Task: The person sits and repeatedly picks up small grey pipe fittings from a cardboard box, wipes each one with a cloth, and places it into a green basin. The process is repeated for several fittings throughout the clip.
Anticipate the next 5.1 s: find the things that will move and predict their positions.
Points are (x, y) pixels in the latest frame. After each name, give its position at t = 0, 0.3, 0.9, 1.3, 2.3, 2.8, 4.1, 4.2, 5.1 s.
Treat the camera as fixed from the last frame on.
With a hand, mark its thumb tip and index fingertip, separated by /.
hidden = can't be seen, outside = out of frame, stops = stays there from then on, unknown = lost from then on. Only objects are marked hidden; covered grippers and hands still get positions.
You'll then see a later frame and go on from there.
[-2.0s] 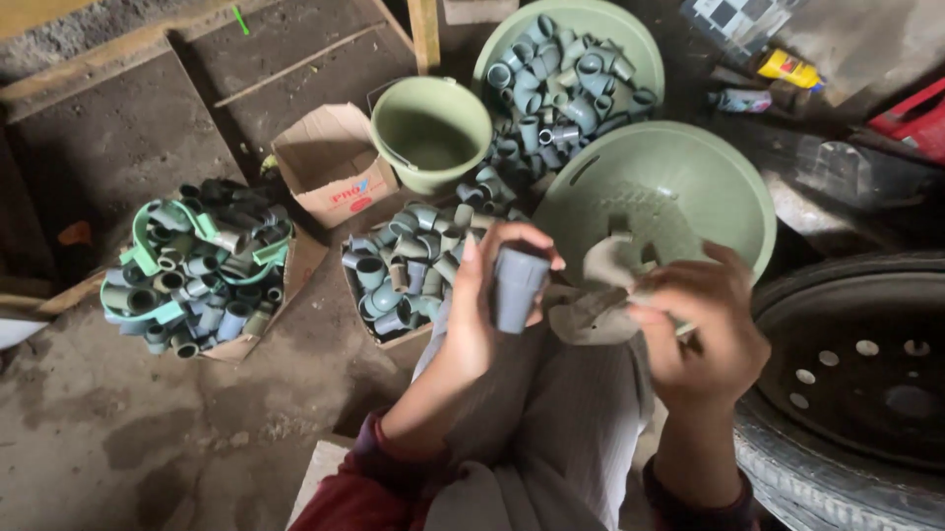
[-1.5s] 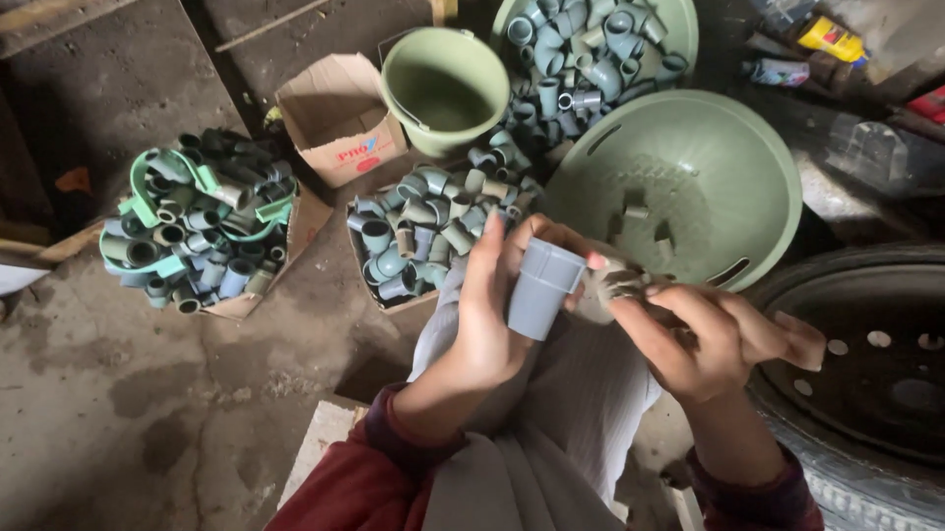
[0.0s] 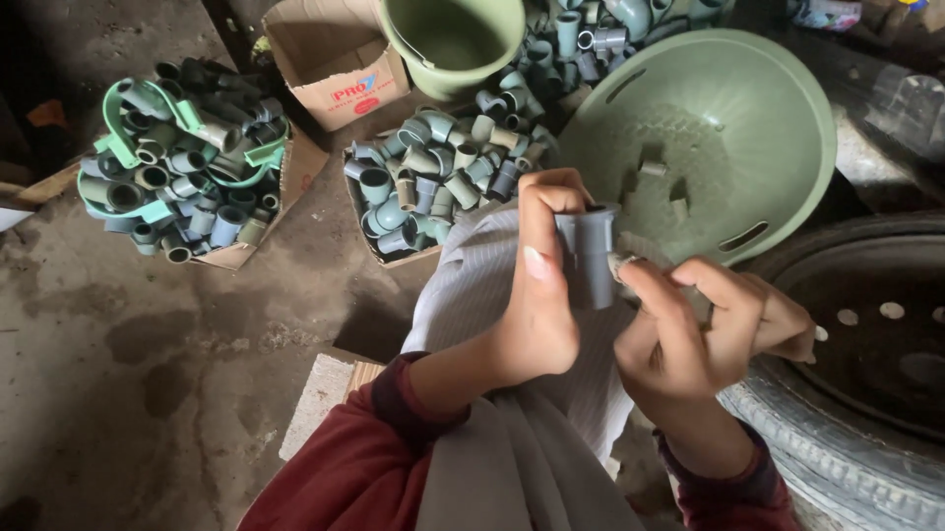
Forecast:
blue-grey pipe fitting with black mark: (588, 258) (593, 242) (618, 261) (603, 262) (612, 288) (591, 271) (566, 262) (584, 279) (607, 289)
grey-beige wiping cloth: (635, 263) (634, 256) (651, 270) (644, 277) (693, 257) (671, 250) (637, 235) (625, 238) (664, 239)
left hand: (529, 257)/(584, 226) (575, 284)/(584, 219) (645, 315)/(618, 217) (619, 331)/(594, 205) (615, 366)/(618, 224) (570, 307)/(609, 205) (536, 254)/(599, 226) (550, 296)/(610, 231) (627, 354)/(595, 187)
right hand: (695, 288)/(619, 273) (693, 282)/(618, 258) (679, 296)/(655, 269) (687, 280)/(655, 273) (682, 238)/(721, 225) (630, 225)/(674, 264) (602, 256)/(622, 235) (626, 232)/(641, 265) (662, 218)/(662, 221)

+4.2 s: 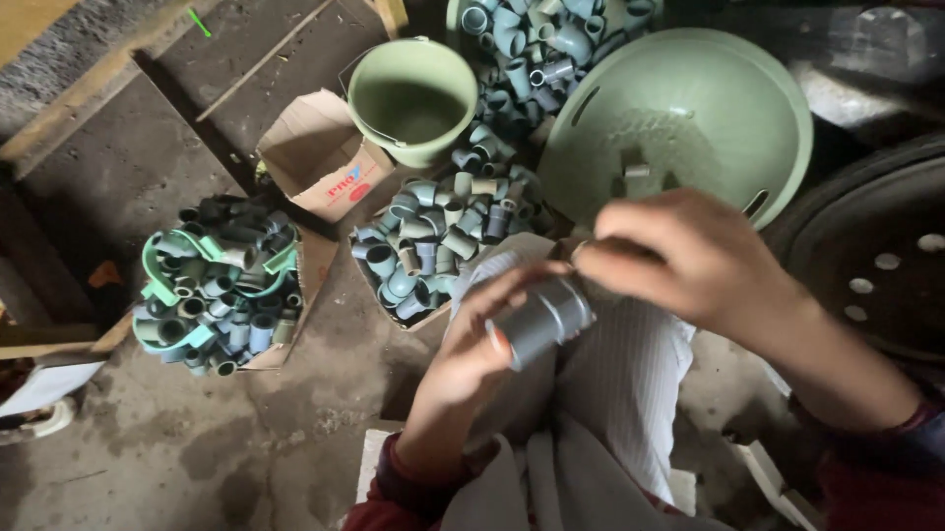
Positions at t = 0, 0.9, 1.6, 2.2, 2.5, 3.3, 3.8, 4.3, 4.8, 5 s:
blue-grey pipe fitting with black mark: (543, 320) (572, 322) (568, 324) (569, 324) (573, 322) (571, 296) (539, 288) (521, 289) (540, 283) (541, 273)
grey-beige wiping cloth: (588, 265) (630, 254) (635, 283) (648, 277) (652, 283) (629, 277) (615, 290) (571, 319) (574, 324) (610, 283)
left hand: (509, 346)/(562, 268) (610, 375)/(534, 236) (595, 395)/(495, 244) (611, 392)/(477, 289) (616, 385)/(478, 271) (613, 355)/(505, 255) (560, 345)/(488, 221) (516, 347)/(506, 243) (535, 341)/(518, 237) (536, 342)/(505, 226)
right hand: (585, 261)/(611, 285) (614, 240)/(607, 247) (631, 302)/(601, 284) (641, 314)/(641, 293) (656, 321)/(657, 308) (595, 322)/(588, 301) (628, 310)/(618, 308) (562, 351)/(551, 355) (587, 350)/(573, 352) (620, 300)/(634, 276)

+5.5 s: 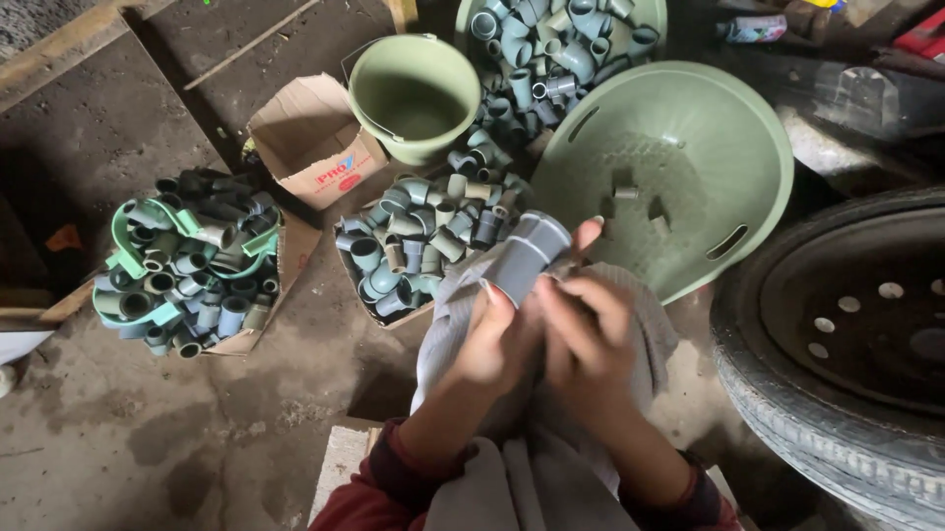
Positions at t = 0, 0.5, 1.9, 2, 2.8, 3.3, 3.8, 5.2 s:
blue-grey pipe fitting with black mark: (524, 258) (499, 203) hidden hidden hidden hidden hidden hidden
grey-beige wiping cloth: (554, 317) (507, 330) (507, 330) (507, 330) (507, 330) (507, 330) hidden (523, 291)
small beige-grey pipe fitting: (626, 193) (626, 193) (626, 193) (626, 193) (626, 193) (626, 193) (613, 203) (494, 282)
left hand: (490, 293)/(568, 234) (497, 232)/(491, 162) (428, 175)/(430, 184) (428, 172)/(429, 184) (420, 154)/(443, 152) (446, 162)/(451, 150) (600, 206)/(605, 190) (502, 303)/(489, 281)
right hand: (555, 308)/(544, 286) (566, 240)/(567, 185) (450, 153)/(459, 154) (454, 155)/(452, 155) (468, 150)/(459, 138) (525, 120)/(529, 107) (627, 219)/(634, 202) (543, 332)/(565, 327)

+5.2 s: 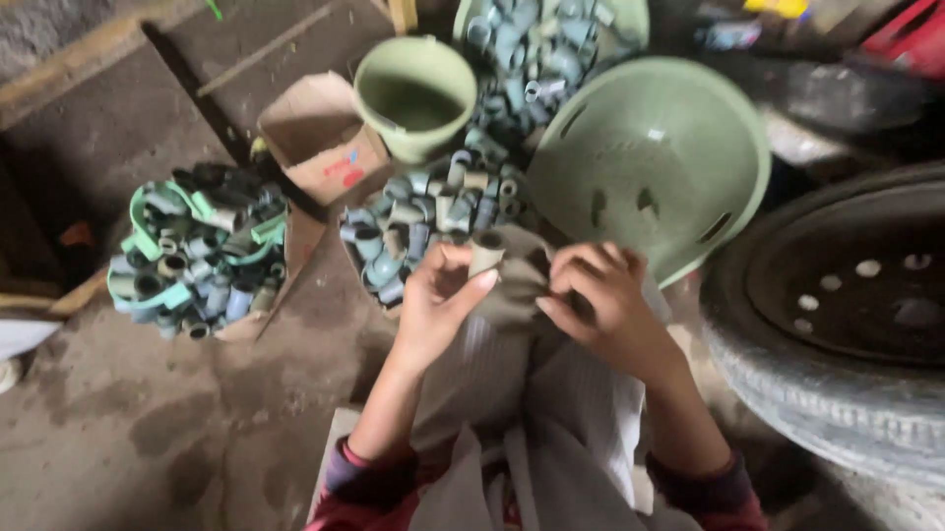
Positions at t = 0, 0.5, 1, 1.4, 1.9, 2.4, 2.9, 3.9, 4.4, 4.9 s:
grey-beige wiping cloth: (517, 283) (609, 254) (579, 223) (569, 232) (576, 253) (545, 235) (527, 244) (520, 257) (524, 249) (557, 249)
small beige-grey pipe fitting: (486, 257) (492, 212) (518, 184) (520, 191) (522, 206) (508, 205) (501, 202) (513, 197) (511, 208) (507, 215)
left hand: (494, 277)/(481, 257) (460, 192)/(505, 172) (445, 170)/(532, 160) (451, 181)/(539, 157) (428, 211)/(526, 168) (446, 238)/(472, 165) (449, 239)/(472, 169) (437, 171)/(516, 162) (435, 180)/(516, 173) (426, 187)/(512, 177)
right hand: (535, 303)/(557, 299) (681, 202)/(644, 184) (561, 225)/(609, 202) (544, 229)/(558, 196) (585, 192)/(604, 197) (552, 193)/(532, 184) (542, 209)/(519, 198) (519, 256)/(513, 236) (519, 236)/(499, 230) (547, 230)/(537, 218)

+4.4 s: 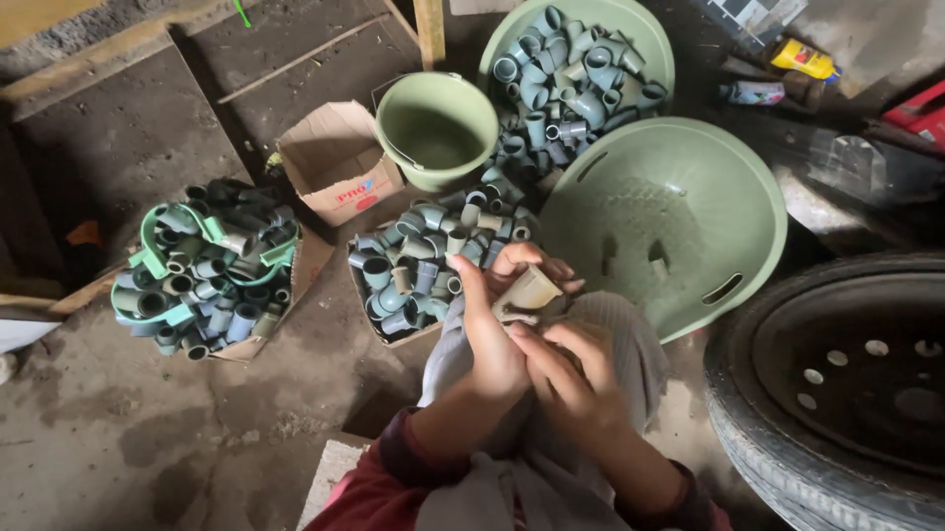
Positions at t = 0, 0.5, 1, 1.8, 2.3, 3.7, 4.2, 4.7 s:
grey-beige wiping cloth: (534, 320) (570, 322) (561, 302) (535, 359) (533, 327) (572, 332) (535, 347) (562, 334)
small beige-grey pipe fitting: (527, 294) (523, 302) (542, 307) (533, 300) (544, 299) (549, 326) (541, 306) (540, 315)
left hand: (450, 262)/(537, 264) (440, 272)/(532, 268) (468, 309)/(542, 252) (520, 335)/(551, 280) (508, 348)/(545, 257) (535, 366)/(561, 284) (510, 344)/(545, 268) (504, 345)/(571, 256)
right hand: (534, 333)/(514, 329) (564, 327)/(555, 318) (579, 297)/(571, 289) (561, 322)/(545, 321) (549, 341)/(530, 336) (596, 314)/(579, 314) (543, 363)/(539, 357) (579, 311)/(571, 321)

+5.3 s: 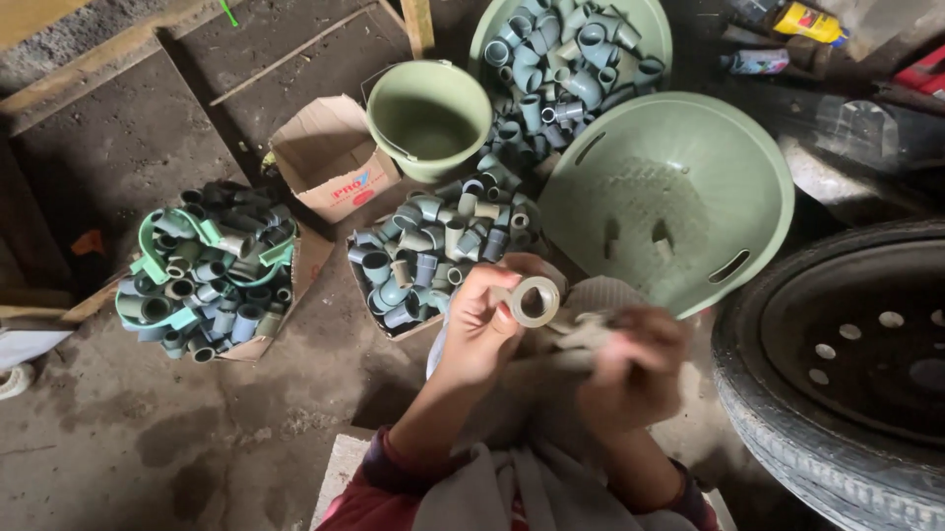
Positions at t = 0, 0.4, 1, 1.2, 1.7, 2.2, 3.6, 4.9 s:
small beige-grey pipe fitting: (533, 301) (521, 300) (533, 289) (536, 290) (547, 290) (549, 304) (540, 324) (562, 315)
left hand: (509, 307)/(520, 279) (512, 321)/(520, 285) (532, 305)/(527, 273) (544, 312)/(499, 269) (549, 303)/(539, 279) (528, 299)/(531, 304) (524, 318)/(532, 320) (542, 307)/(533, 302)
right hand: (582, 324)/(581, 324) (540, 338)/(553, 315) (570, 325)/(569, 296) (572, 309)/(585, 290) (580, 297)/(614, 292) (573, 324)/(590, 304) (569, 343)/(555, 314) (555, 329)/(565, 288)

